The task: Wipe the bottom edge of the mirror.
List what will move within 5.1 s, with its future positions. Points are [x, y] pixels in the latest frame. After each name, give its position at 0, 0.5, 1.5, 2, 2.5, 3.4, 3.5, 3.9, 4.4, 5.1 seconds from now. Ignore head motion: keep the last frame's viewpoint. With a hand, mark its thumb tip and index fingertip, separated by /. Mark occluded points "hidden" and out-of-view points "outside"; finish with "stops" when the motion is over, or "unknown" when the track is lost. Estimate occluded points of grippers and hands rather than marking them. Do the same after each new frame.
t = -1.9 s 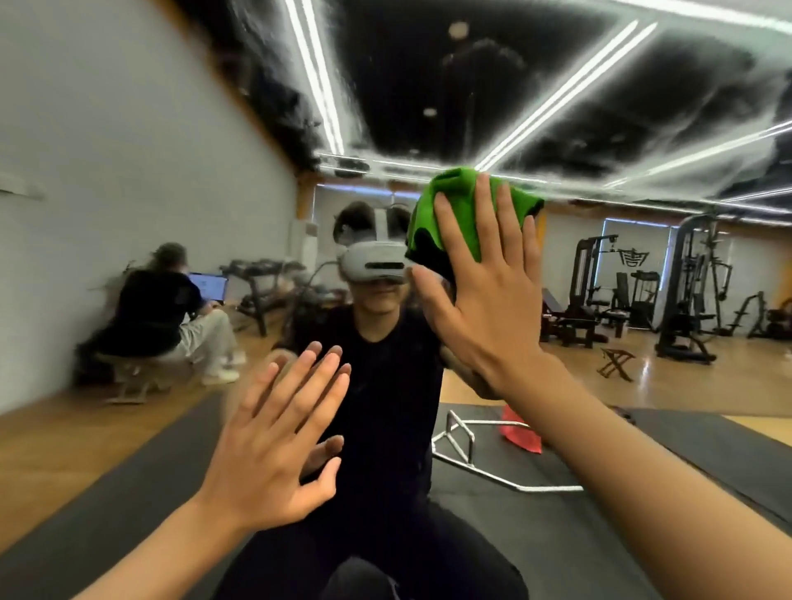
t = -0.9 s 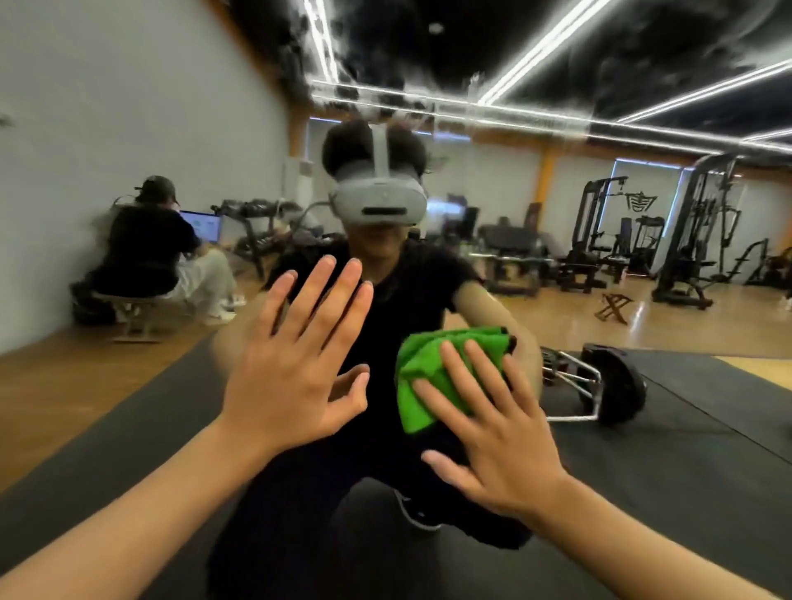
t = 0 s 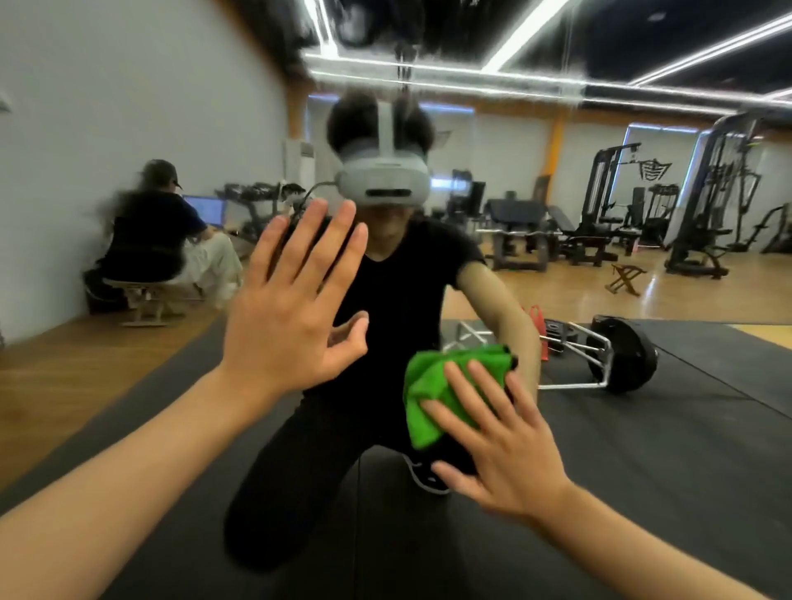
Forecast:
green cleaning cloth: [455, 398] [513, 124] [479, 431] [470, 508] [472, 433] [490, 570] [508, 475] [519, 365] [527, 485] [525, 564]
left hand: [354, 297]/[346, 214] [366, 313]/[350, 217] [388, 462]/[399, 385] [390, 459]/[399, 384] [383, 449]/[398, 386] stops
right hand: [434, 450]/[423, 384] [481, 183]/[483, 97] [480, 473]/[457, 417] [448, 546]/[446, 502] [455, 482]/[444, 421] outside/[477, 572] [483, 517]/[487, 464] [483, 405]/[510, 346] [495, 515]/[512, 470] [496, 589]/[513, 553]

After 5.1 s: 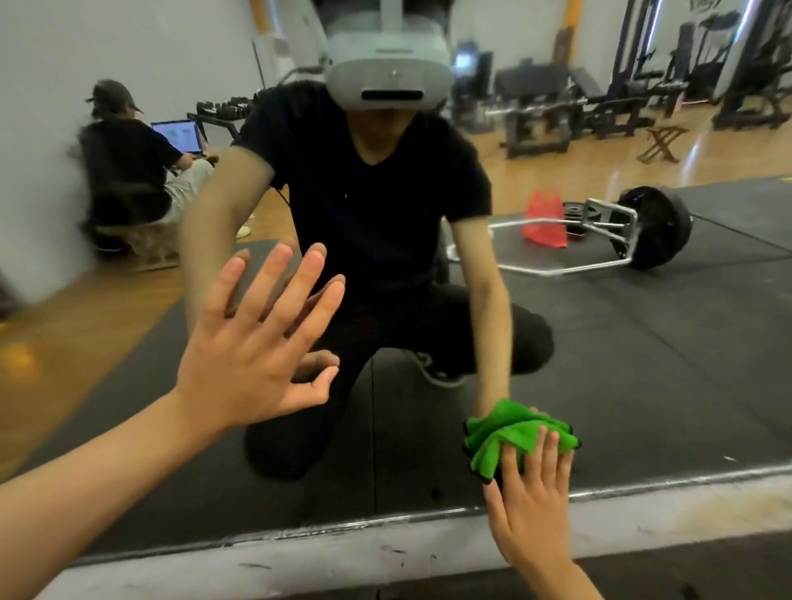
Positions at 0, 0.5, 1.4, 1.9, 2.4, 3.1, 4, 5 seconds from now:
green cleaning cloth: [517, 439] [544, 284] [503, 432] [507, 373] [525, 367] [576, 381] [567, 254] [563, 84]
left hand: [330, 339]/[325, 262] [329, 339]/[331, 262] [405, 397]/[447, 347] [405, 401]/[447, 349] [403, 398]/[446, 347] [400, 398]/[444, 348] [387, 400]/[450, 343] [379, 192]/[356, 42]
right hand: [485, 465]/[506, 430] [486, 317]/[538, 256] [474, 461]/[486, 418] [470, 410]/[485, 361] [489, 399]/[514, 349] [536, 397]/[585, 360] [507, 300]/[532, 238] [498, 174]/[512, 63]

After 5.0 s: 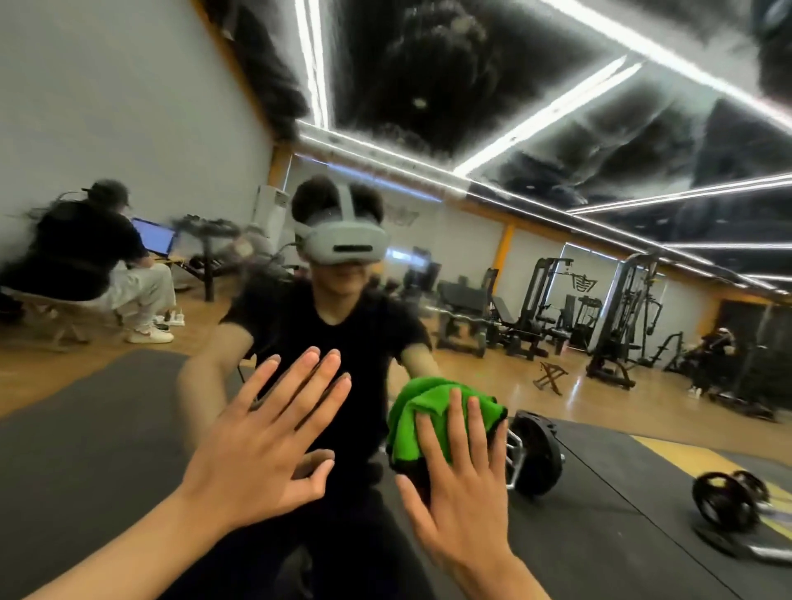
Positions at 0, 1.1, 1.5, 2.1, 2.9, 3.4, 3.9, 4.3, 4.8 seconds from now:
green cleaning cloth: [443, 426] [562, 91] [571, 170] [563, 169] [561, 222] [568, 227] [564, 224] [576, 226] [671, 129]
left hand: [320, 446]/[337, 366] [320, 449]/[340, 370] [323, 446]/[341, 367] [321, 446]/[340, 367] [319, 453]/[337, 373] [447, 339]/[443, 240] [448, 342]/[447, 253] [464, 337]/[445, 253] [502, 303]/[502, 218]
right hand: [399, 465]/[420, 401] [510, 115]/[553, 56] [533, 206]/[558, 135] [518, 208]/[555, 138] [523, 250]/[564, 191] [529, 251]/[553, 193] [527, 255]/[553, 194] [548, 262]/[559, 199] [626, 143]/[661, 97]

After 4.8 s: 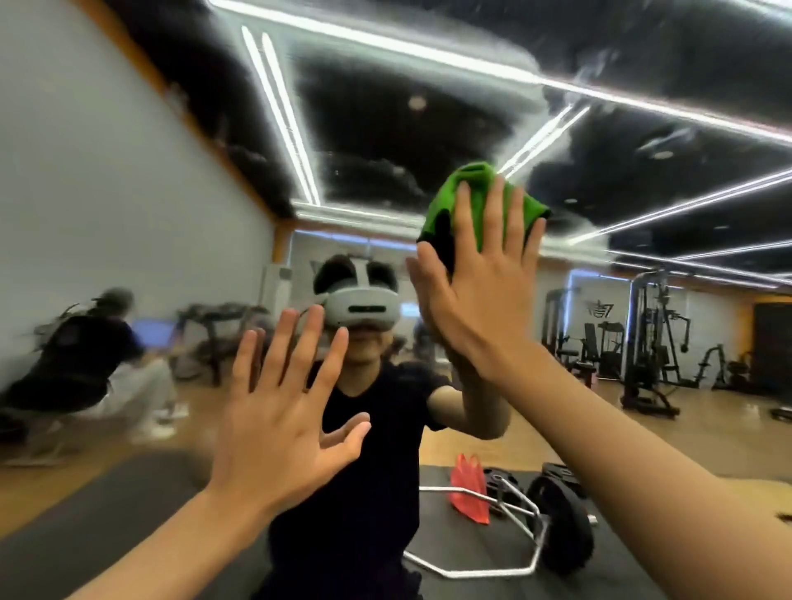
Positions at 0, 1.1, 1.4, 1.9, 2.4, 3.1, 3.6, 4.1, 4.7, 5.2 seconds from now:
green cleaning cloth: [478, 215] [626, 172] [568, 83] [600, 106] [513, 120] [499, 102] [452, 296] [446, 286] [427, 376] [440, 353]
left hand: [357, 411]/[334, 324] [352, 413]/[335, 328] [348, 422]/[337, 331] [349, 414]/[334, 327] [355, 388]/[330, 323] [363, 374]/[346, 298] [345, 387]/[338, 306] [310, 483]/[316, 405] [315, 505]/[319, 418] [316, 507]/[319, 420]
right hand: [429, 238]/[468, 185] [592, 199]/[618, 142] [510, 101]/[550, 65] [560, 132]/[586, 87] [479, 158]/[490, 97] [471, 139]/[475, 82] [417, 351]/[420, 278] [402, 329]/[419, 258] [384, 433]/[399, 360] [401, 390]/[414, 326]

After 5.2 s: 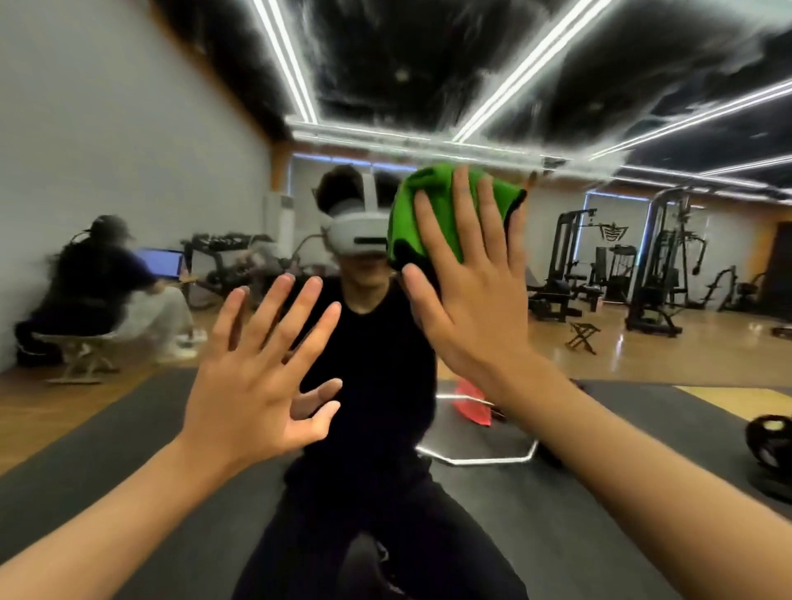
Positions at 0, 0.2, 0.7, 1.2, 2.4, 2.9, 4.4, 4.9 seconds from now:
green cleaning cloth: [450, 220] [382, 483] [498, 229] [583, 144] [513, 330] [488, 405] outside [417, 560]
left hand: [326, 381]/[323, 297] [330, 380]/[321, 298] [338, 383]/[322, 297] [362, 417]/[329, 307] [352, 397]/[332, 312] [348, 393]/[328, 309] [342, 561]/[324, 475] [338, 556]/[327, 476]
right hand: [408, 261]/[421, 193] [375, 535]/[357, 471] [446, 279]/[474, 203] [543, 198]/[570, 111] [518, 370]/[487, 316] [468, 450]/[456, 384] outside outside/[397, 541]

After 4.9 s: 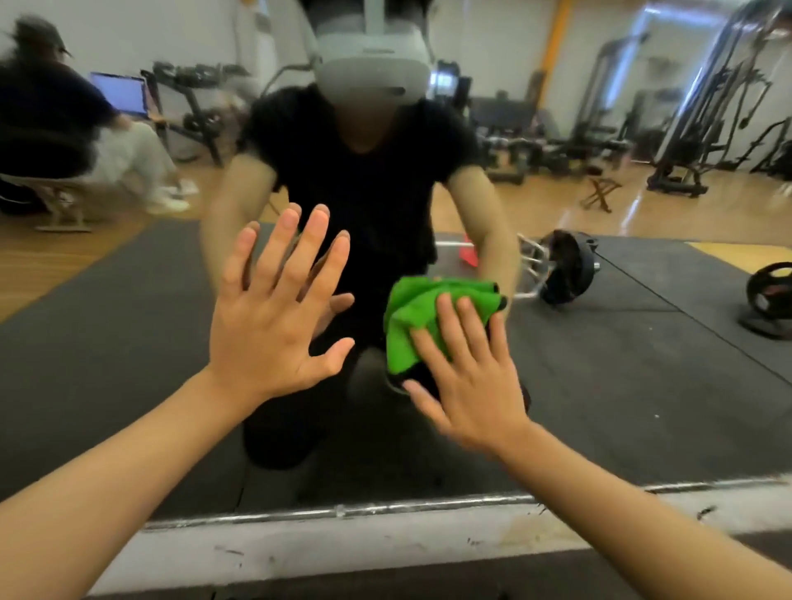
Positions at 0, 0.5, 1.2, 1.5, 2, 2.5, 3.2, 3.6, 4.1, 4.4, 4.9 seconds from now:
green cleaning cloth: [438, 329] [481, 226] [449, 362] [405, 463] [504, 346] [504, 415] [522, 382] [476, 470] [576, 143] [539, 280] outside
left hand: [353, 314]/[333, 225] [342, 319]/[352, 248] [336, 356]/[380, 311] [347, 374]/[379, 315] [350, 375]/[383, 316] [346, 378]/[383, 318] [345, 370]/[383, 316] [342, 368]/[384, 320] [343, 379]/[388, 326] [373, 329]/[419, 269] [404, 322]/[439, 251]
right hand: [408, 371]/[416, 313] [436, 270]/[467, 205] [406, 399]/[439, 349] [383, 504]/[393, 471] [459, 370]/[499, 331] [457, 426]/[505, 402] [470, 388]/[523, 370] [433, 479]/[465, 466] [489, 175]/[563, 112] [470, 317]/[523, 264] [590, 15]/outside

